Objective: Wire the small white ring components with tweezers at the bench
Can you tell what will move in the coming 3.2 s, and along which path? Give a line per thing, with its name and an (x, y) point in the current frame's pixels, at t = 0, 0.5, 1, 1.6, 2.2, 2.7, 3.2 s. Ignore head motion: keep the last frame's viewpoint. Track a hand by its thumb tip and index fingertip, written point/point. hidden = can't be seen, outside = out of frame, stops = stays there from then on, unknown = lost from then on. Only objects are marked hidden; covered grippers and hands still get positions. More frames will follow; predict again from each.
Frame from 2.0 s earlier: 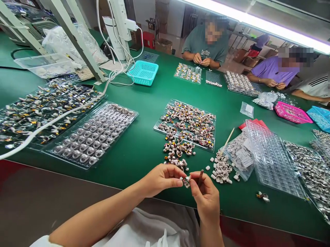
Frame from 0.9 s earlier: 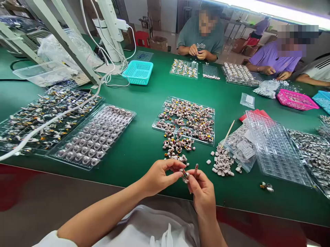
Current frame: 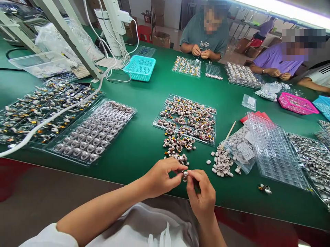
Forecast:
metal tweezers: (196, 185) (197, 176) (197, 184) (198, 186) (196, 186) (196, 186) (195, 183)

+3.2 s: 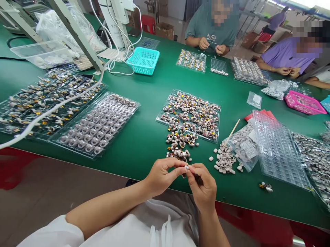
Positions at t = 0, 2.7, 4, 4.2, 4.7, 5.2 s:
white ring component: hidden (199, 169) (186, 166) (187, 164) (186, 168) (183, 167)
metal tweezers: (199, 179) (210, 177) (199, 178) (197, 176) (198, 171) (198, 170)
right hand: (189, 174)/(188, 174) (204, 171)/(201, 165) (190, 173)/(191, 168) (189, 170)/(188, 166) (190, 169)/(189, 169) (189, 169)/(188, 169)

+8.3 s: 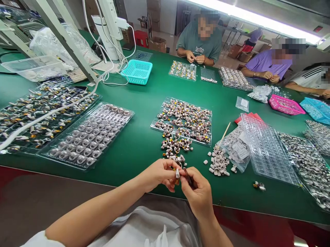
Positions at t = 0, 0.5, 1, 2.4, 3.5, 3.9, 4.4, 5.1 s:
white ring component: (177, 176) (177, 176) (179, 175) (181, 174) (178, 171) (177, 174) (178, 178) (174, 170)
metal tweezers: (190, 180) (189, 182) (189, 178) (186, 169) (189, 185) (186, 188) (195, 188) (206, 188)
left hand: (183, 176)/(181, 174) (183, 178)/(181, 174) (179, 177)/(179, 174) (178, 176)/(180, 175) (178, 172)/(176, 169) (178, 174)/(179, 171) (178, 178)/(178, 177) (178, 169)/(178, 166)
right hand: (182, 177)/(178, 176) (182, 180)/(178, 177) (183, 177)/(180, 179) (181, 173)/(180, 175) (181, 179)/(175, 174) (181, 182)/(177, 177) (182, 185)/(173, 179) (200, 182)/(196, 176)

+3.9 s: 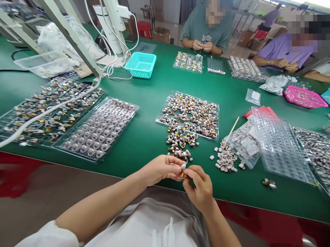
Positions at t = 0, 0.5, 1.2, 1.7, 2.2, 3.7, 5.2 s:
metal tweezers: (192, 183) (201, 183) (212, 183) (215, 188) (213, 187) (210, 183) (204, 170)
left hand: (184, 169)/(185, 166) (184, 173)/(184, 172) (184, 164)/(183, 161) (188, 167)/(187, 164) (187, 167)/(186, 164) (187, 166)/(187, 161) (193, 166)/(193, 165)
right hand: (187, 176)/(182, 172) (188, 180)/(179, 174) (206, 178)/(202, 172) (200, 182)/(201, 177) (198, 180)/(198, 175) (195, 176)/(195, 171) (190, 170)/(190, 163)

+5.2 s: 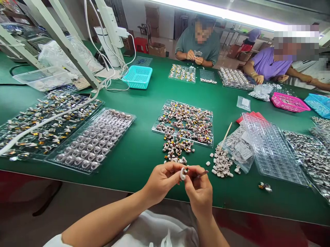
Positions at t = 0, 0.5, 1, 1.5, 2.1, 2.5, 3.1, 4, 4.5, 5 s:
white ring component: (184, 174) (182, 176) (184, 178) (184, 178) (182, 172) (183, 172) (185, 173) (183, 175) (185, 175) (181, 180)
metal tweezers: (199, 176) (194, 175) (198, 175) (196, 173) (200, 178) (197, 173) (197, 170) (196, 171) (198, 172) (195, 177)
left hand: (188, 172)/(188, 172) (186, 176)/(190, 171) (186, 178)/(191, 173) (185, 178)/(190, 176) (185, 170)/(186, 169) (185, 171)/(187, 169) (185, 172)/(187, 170) (183, 174)/(185, 170) (184, 175)/(186, 172) (184, 180)/(185, 179)
right hand: (186, 177)/(186, 170) (186, 175)/(184, 176) (186, 176)/(186, 177) (184, 176)/(186, 177) (188, 182)/(188, 177) (184, 179)/(184, 174) stops

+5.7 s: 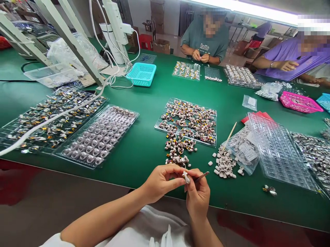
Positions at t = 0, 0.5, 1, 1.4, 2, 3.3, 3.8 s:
white ring component: (186, 178) (180, 175) (180, 173) (180, 174) (180, 179) (186, 175) (186, 170)
metal tweezers: (199, 178) (215, 184) (211, 190) (208, 187) (209, 180) (238, 179) (215, 185)
left hand: (187, 180)/(190, 175) (184, 176)/(185, 175) (183, 173)/(184, 171) (184, 173)/(184, 171) (183, 179)/(183, 178) (188, 175)/(188, 178) (190, 169)/(191, 171)
right hand: (188, 177)/(187, 174) (209, 181)/(199, 173) (204, 189)/(201, 182) (201, 185)/(198, 180) (202, 181)/(195, 181) (228, 173)/(226, 170) (204, 182)/(206, 174)

